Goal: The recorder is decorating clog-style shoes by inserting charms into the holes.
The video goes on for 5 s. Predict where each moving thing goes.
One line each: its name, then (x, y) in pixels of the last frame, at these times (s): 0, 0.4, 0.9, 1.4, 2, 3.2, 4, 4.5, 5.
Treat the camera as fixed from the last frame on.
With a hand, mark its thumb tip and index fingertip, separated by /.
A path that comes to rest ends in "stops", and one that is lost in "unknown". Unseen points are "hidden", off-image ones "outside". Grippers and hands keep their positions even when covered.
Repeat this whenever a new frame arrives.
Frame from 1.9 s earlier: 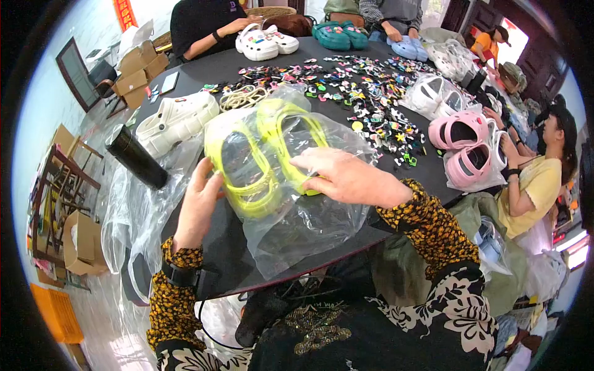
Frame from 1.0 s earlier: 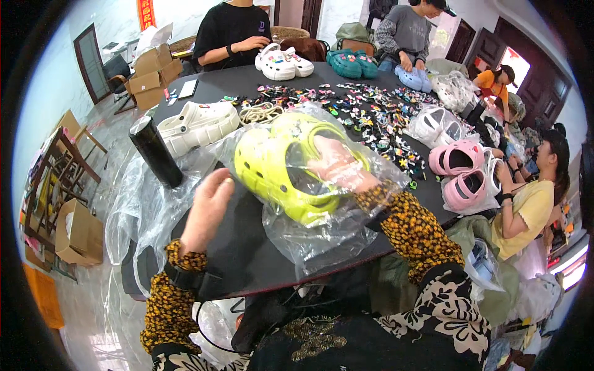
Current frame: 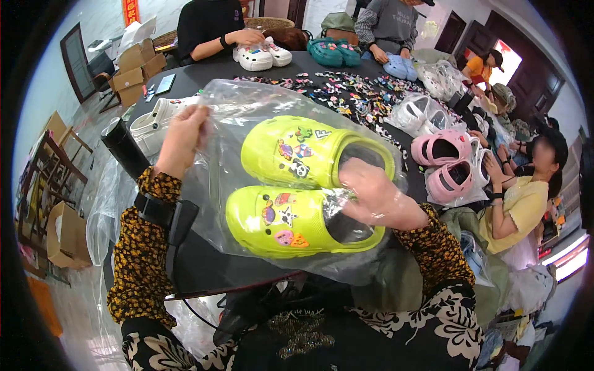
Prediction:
lime green clog (left shoe): (299, 221) (342, 219) (388, 176) (281, 174) (216, 148) stops
lime green clog (right shoe): (316, 155) (366, 164) (429, 143) (342, 130) (304, 193) (282, 183) (281, 187) stops
clear plastic shoe bag: (283, 181) (242, 164) (246, 174) (263, 138) stops
pink ice-cream cone charm: (291, 239) (336, 228) (405, 166) (280, 139) (224, 146) hidden hidden hidden hidden
white star charm: (288, 217) (337, 206) (414, 148) (305, 126) hidden hidden hidden hidden hidden
round pink charm: (269, 214) (321, 203) hidden hidden hidden hidden hidden hidden hidden
panda charm: (299, 169) (355, 171) (434, 142) (342, 124) (294, 155) (281, 152) (287, 153) stops
left hand: (208, 108)/(214, 116) (166, 97)/(173, 104) (205, 125)/(202, 100) (245, 184)/(253, 175) (210, 185)/(206, 171) (252, 162)/(253, 153) (259, 167)/(256, 156) stops
right hand: (342, 200)/(338, 181) (381, 203)/(389, 189) (435, 181)/(436, 165) (347, 164)/(349, 151) (338, 184)/(327, 176) (308, 137)/(299, 134) (302, 141)/(299, 140) stops

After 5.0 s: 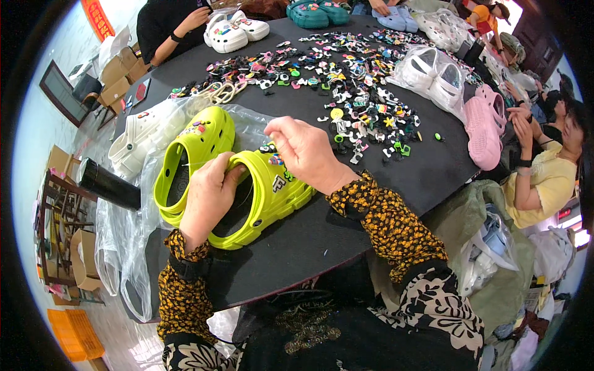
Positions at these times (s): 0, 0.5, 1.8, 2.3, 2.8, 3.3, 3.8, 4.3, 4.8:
lime green clog (right shoe): (260, 193) (259, 194) (276, 199) stops
left hand: (239, 169)/(234, 159) (239, 169)/(234, 160) (235, 185)/(238, 168) (231, 188)/(236, 171) (235, 189)/(236, 171) (233, 190)/(233, 173) (236, 191)/(234, 183) stops
right hand: (274, 132)/(274, 128) (262, 150)/(260, 146) (248, 164)/(264, 158) (247, 164)/(267, 160) (246, 166)/(266, 162) (246, 165)/(267, 165) (244, 173)/(267, 169) (248, 165)/(272, 167) (243, 169)/(269, 168)

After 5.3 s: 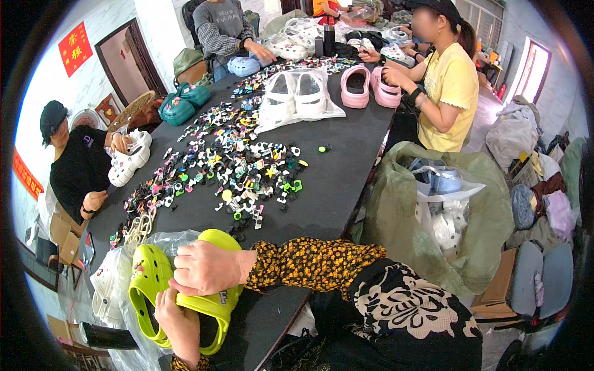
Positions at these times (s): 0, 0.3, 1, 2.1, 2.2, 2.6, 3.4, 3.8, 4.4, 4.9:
lime green clog (left shoe): (148, 288) (148, 288) (148, 288) (148, 288) (148, 288) (148, 288) (148, 288) (148, 288) (155, 278) (112, 269)
lime green clog (right shoe): (212, 297) (209, 295) (209, 289) (202, 283) (201, 280) (199, 277) (199, 264) (203, 272) (201, 280) (193, 298)
left hand: (182, 302)/(177, 294) (178, 294)/(174, 280) (179, 283)/(177, 282) (171, 283)/(169, 279) (171, 280)/(171, 277) (171, 274)/(171, 269) (171, 265)/(169, 265) (169, 278)/(166, 277) (131, 266)/(142, 260) (113, 276)/(116, 263)
right hand: (175, 286)/(195, 279) (178, 255)/(192, 255) (184, 276)/(189, 269) (174, 266)/(182, 260) (174, 262)/(180, 256) (171, 255)/(179, 250) (186, 203)/(200, 207) (210, 204)/(223, 203) (177, 264)/(168, 242) (167, 270)/(153, 264)

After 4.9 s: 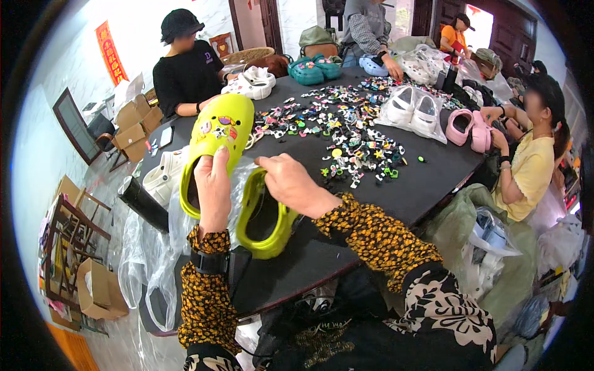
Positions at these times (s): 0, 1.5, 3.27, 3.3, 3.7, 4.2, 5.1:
lime green clog (left shoe): (217, 147) (257, 154) (265, 153) (264, 153) (258, 154) stops
pink ice-cream cone charm: (205, 128) hidden (291, 166) (290, 166) hidden hidden hidden
white star charm: (220, 133) hidden (287, 156) (286, 156) hidden hidden hidden
round pink charm: (226, 121) hidden (284, 142) (284, 142) hidden hidden hidden
left hand: (221, 149)/(228, 142) (269, 165)/(270, 169) (278, 161)/(273, 169) stops
right hand: (271, 174)/(259, 163) (286, 148)/(293, 147) (320, 131)/(322, 131) (318, 121)/(319, 122) (274, 126)/(278, 124) (268, 127)/(277, 126) (258, 133)/(270, 135)

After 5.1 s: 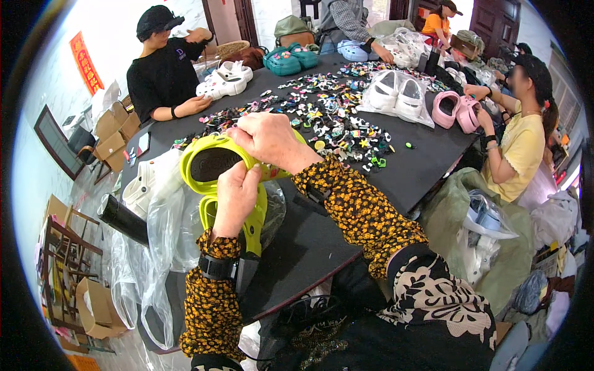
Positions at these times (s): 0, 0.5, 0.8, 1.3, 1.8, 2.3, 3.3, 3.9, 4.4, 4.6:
lime green clog (left shoe): (234, 158) (234, 158) (236, 158) (236, 156) (235, 149) (231, 146) (228, 145) stops
pink ice-cream cone charm: hidden hidden hidden hidden (260, 159) (248, 151) hidden hidden hidden hidden
white star charm: hidden hidden hidden hidden (253, 149) (239, 144) hidden hidden hidden hidden
left hand: (258, 166)/(255, 173) (257, 166)/(252, 177) (259, 166)/(256, 175) (254, 162)/(250, 176) (238, 157)/(245, 156) (227, 154)/(233, 145) (231, 159)/(237, 156) stops
right hand: (233, 133)/(247, 133) (238, 133)/(248, 134) (238, 134)/(246, 135) (237, 132)/(247, 135) (273, 102)/(282, 118) (285, 159)/(296, 164) (237, 151)/(244, 146) (225, 137)/(240, 139) (225, 140)/(238, 143) (224, 142)/(237, 144)

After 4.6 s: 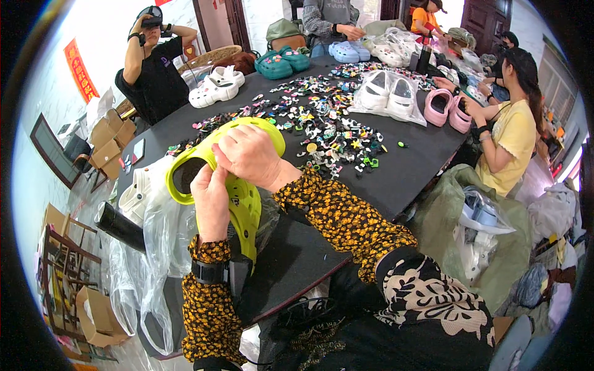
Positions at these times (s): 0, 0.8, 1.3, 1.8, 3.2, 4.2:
pink ice-cream cone charm: hidden hidden (225, 158) hidden hidden (294, 190)
left hand: (222, 164)/(228, 158) (214, 162)/(219, 155) (202, 159)/(207, 152) (201, 159)/(207, 153) (210, 155)/(215, 152) (210, 163)/(215, 152)
right hand: (215, 149)/(228, 150) (210, 144)/(224, 149) (229, 117)/(231, 119) (220, 162)/(224, 149) (237, 165)/(229, 155) (284, 179)/(283, 177)

